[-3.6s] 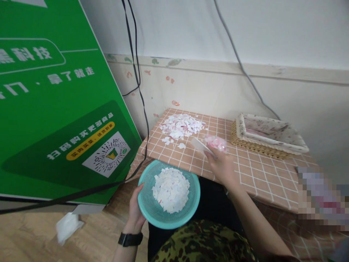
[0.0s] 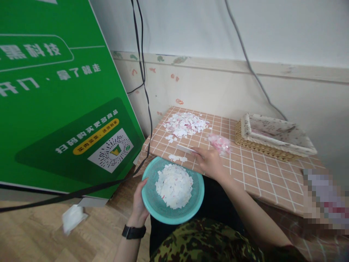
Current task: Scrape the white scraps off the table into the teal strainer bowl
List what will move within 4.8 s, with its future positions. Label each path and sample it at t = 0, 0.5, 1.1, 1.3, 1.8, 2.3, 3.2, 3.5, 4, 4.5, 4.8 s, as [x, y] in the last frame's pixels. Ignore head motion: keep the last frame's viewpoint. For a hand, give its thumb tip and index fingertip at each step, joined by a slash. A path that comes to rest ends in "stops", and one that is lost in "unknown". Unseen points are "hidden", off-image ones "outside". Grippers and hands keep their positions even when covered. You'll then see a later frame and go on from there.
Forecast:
teal strainer bowl: [173, 191] [172, 191] [167, 190] stops
white plastic scraper card: [187, 150] [184, 152] [175, 133] [173, 134] [176, 141] [180, 145] [169, 145] [171, 166] [193, 135] [190, 136] [188, 138]
small clump of white scraps: [171, 138] [171, 138] [171, 138] [170, 139] [171, 146] [172, 150] [170, 153] hidden hidden hidden hidden
left hand: [149, 180]/[154, 176] [148, 180]/[153, 176] [143, 181]/[147, 179] stops
right hand: [194, 156]/[190, 151] [193, 159]/[187, 155] [183, 136]/[179, 133] [181, 136]/[177, 135] [183, 141]/[180, 139] [188, 145]/[185, 143] [176, 145]/[170, 143] [184, 163]/[177, 161] [201, 138]/[199, 136] [196, 137]/[194, 135] [197, 137]/[194, 136]

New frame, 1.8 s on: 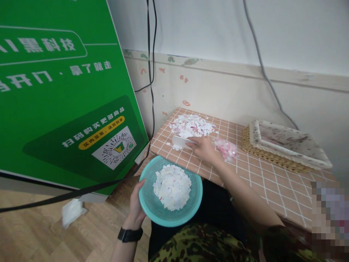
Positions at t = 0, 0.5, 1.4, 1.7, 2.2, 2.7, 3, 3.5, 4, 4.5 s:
white plastic scraper card: [183, 143] [187, 148] [175, 147] [177, 168] [200, 138] [196, 139] [195, 141] [197, 137] [193, 139] [194, 141]
right hand: [190, 143]/[186, 141] [195, 148]/[191, 146] [182, 147]/[176, 145] [190, 166]/[183, 164] [208, 141]/[205, 139] [203, 140]/[201, 138] [204, 140]/[200, 139] [204, 138]/[201, 137] [201, 139]/[198, 138] [203, 143]/[199, 141]

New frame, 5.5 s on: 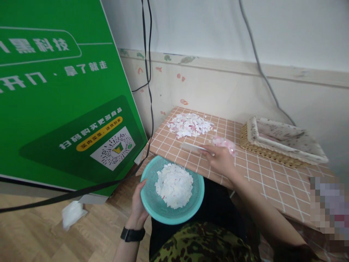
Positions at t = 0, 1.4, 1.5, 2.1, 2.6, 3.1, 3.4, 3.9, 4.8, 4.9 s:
teal strainer bowl: [172, 190] [182, 198] [181, 199] [182, 198] stops
white plastic scraper card: [193, 148] [203, 139] [202, 140] [201, 135] [203, 144] [202, 144] [199, 145] [195, 146] [191, 134] [188, 137]
left hand: [148, 181]/[153, 179] [159, 188]/[162, 187] stops
right hand: [203, 151]/[198, 148] [211, 140]/[208, 139] [210, 140]/[207, 139] [209, 137]/[205, 136] [212, 143]/[209, 142] [209, 144]/[205, 142] [204, 143]/[201, 143] [200, 143]/[197, 143] [200, 135]/[197, 135] [198, 137]/[194, 136]

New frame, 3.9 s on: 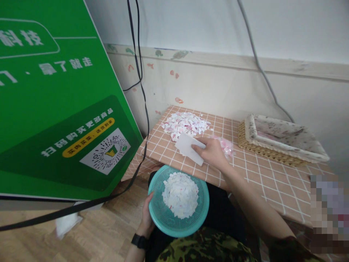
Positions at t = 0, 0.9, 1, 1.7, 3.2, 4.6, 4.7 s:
white plastic scraper card: [190, 148] [186, 135] [183, 138] [192, 139] [195, 145] [190, 147] [189, 147]
right hand: [196, 145]/[193, 145] [196, 136]/[192, 136] [194, 138]/[190, 138] [201, 139]/[197, 138] [199, 141]/[202, 144] [195, 143]/[195, 144] [193, 143]/[194, 143]

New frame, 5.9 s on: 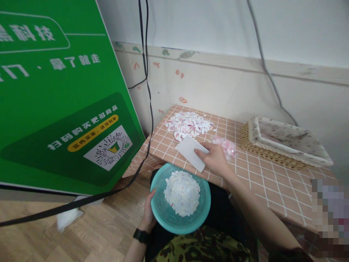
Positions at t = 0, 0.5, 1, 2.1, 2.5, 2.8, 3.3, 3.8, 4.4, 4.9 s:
teal strainer bowl: [181, 199] [180, 199] [180, 199] [180, 199] [180, 200] [181, 199] [183, 202] [186, 207] stops
white plastic scraper card: [192, 153] [192, 152] [191, 152] [198, 139] [200, 148] [203, 156] [200, 151] [198, 146] [207, 143] [212, 158]
left hand: [156, 191]/[161, 188] [158, 190]/[161, 188] [158, 190]/[161, 189] [157, 191]/[161, 188] [158, 191]/[161, 189] [158, 191]/[161, 189] [159, 194]/[163, 190] [160, 199]/[165, 196] stops
right hand: [199, 150]/[197, 149] [197, 150]/[195, 149] [196, 148]/[194, 149] [206, 142]/[204, 142] [209, 150]/[206, 148] [211, 158]/[206, 156] [210, 154]/[204, 150] [208, 145]/[203, 140] [214, 141]/[210, 137] [223, 163]/[218, 158]

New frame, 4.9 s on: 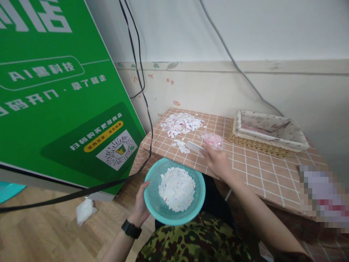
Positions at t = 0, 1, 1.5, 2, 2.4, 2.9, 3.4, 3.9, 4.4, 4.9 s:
teal strainer bowl: [174, 191] [172, 185] [173, 184] [171, 184] stops
white plastic scraper card: [196, 148] [189, 150] [187, 151] [186, 153] [184, 149] [191, 138] [182, 145] [191, 143] [186, 152] [191, 136]
left hand: [152, 183]/[157, 182] [151, 170]/[157, 169] [151, 171]/[156, 169] [150, 171]/[155, 169] [150, 171]/[155, 167] [150, 171]/[154, 170] [150, 172]/[155, 169] [151, 172]/[156, 170] [150, 172]/[156, 169] [148, 171]/[154, 169]
right hand: [204, 152]/[201, 148] [199, 154]/[195, 150] [196, 156]/[192, 151] [194, 156]/[192, 152] [189, 148]/[187, 146] [197, 139]/[196, 136] [189, 145]/[186, 143] [199, 146]/[196, 144] [195, 155]/[189, 153] [197, 138]/[195, 136]

